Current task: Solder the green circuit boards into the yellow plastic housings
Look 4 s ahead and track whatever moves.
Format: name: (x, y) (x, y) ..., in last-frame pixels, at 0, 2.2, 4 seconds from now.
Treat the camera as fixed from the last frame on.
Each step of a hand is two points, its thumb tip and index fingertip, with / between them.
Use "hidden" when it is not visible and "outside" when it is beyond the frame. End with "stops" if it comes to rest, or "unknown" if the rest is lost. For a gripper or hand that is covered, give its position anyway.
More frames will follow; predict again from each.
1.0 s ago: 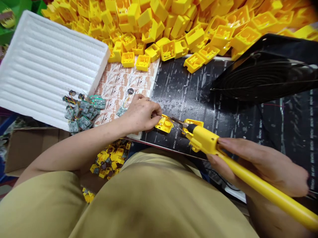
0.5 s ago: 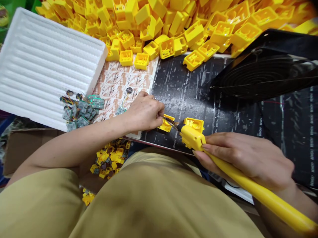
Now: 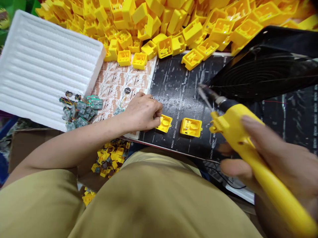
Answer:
yellow soldering iron: (238, 127) (203, 132) (207, 122)
yellow plastic housing: (164, 123) (171, 132) (171, 132)
yellow plastic housing: (191, 128) (170, 110) (169, 110)
left hand: (158, 117)/(155, 118) (158, 110)/(158, 110) (160, 104)/(161, 105)
right hand: (217, 160)/(225, 140) (207, 144)/(211, 141) (207, 135)/(218, 136)

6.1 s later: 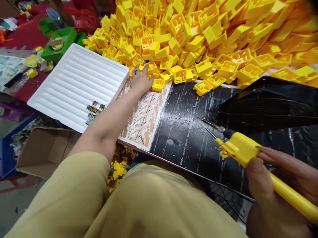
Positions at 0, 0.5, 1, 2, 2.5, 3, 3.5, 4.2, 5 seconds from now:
yellow soldering iron: hidden (254, 135) (222, 112) (206, 128) (195, 124) (208, 131) (205, 130) (205, 129) (199, 129)
yellow plastic housing: hidden (162, 131) (162, 131) (162, 131) (176, 139) (174, 138) (174, 138) (174, 138) (178, 139)
yellow plastic housing: hidden (167, 118) (161, 112) (154, 119) (160, 137) (159, 136) (159, 136) (159, 136) (167, 136)
yellow plastic housing: hidden (188, 126) (197, 134) (186, 144) stops
left hand: (154, 79)/(149, 68) (161, 129)/(164, 122) (162, 119)/(167, 109) (155, 127)/(159, 114) (158, 138)/(158, 118) (92, 112)/(101, 105) (92, 93)/(88, 95) (110, 99)/(107, 100) (157, 133)/(159, 133)

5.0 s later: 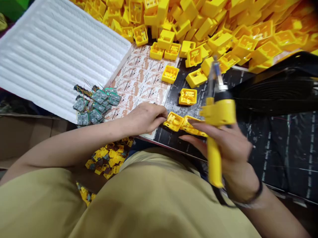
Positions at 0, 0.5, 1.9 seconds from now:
yellow soldering iron: (220, 113) (231, 150) (226, 138)
yellow plastic housing: (203, 130) (215, 127) hidden
right hand: (187, 136)/(194, 128) (231, 162)/(242, 148) (225, 155)/(244, 135)

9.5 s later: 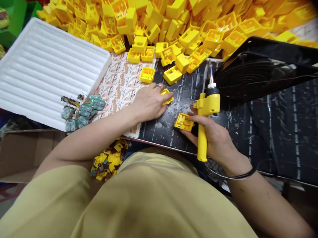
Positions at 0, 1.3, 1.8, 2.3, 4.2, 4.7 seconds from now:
yellow soldering iron: (208, 105) (180, 108) (187, 119) (196, 133) hidden (155, 93)
yellow plastic housing: (184, 122) (175, 125) (180, 121) stops
yellow plastic housing: (167, 97) (162, 120) (162, 120) (163, 117) (158, 121) (158, 121)
green circuit board with wires: hidden (34, 78) hidden hidden (148, 112) (140, 124)
left hand: (167, 108)/(172, 94) (5, 58)/(29, 62) (149, 117)/(152, 118) (151, 117)/(153, 119) (137, 110)/(138, 111) (140, 104)/(139, 103)
right hand: (184, 132)/(189, 119) (167, 128)/(160, 115) unknown

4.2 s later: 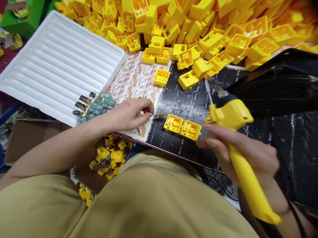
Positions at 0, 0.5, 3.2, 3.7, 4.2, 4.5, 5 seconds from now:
yellow soldering iron: hidden (172, 100) hidden (246, 117) (206, 119) (208, 116) (230, 111)
yellow plastic housing: (191, 130) (191, 130) (191, 130) (191, 130) (183, 132) (183, 131) (180, 129)
green circuit board with wires: (159, 116) (151, 130) hidden hidden hidden (141, 125) (141, 125)
left hand: (149, 113)/(150, 115) (155, 110)/(153, 107) (162, 126)/(161, 127) (165, 128)/(175, 106) (154, 130)/(157, 101) (110, 104)/(110, 99) (154, 87)/(150, 82)

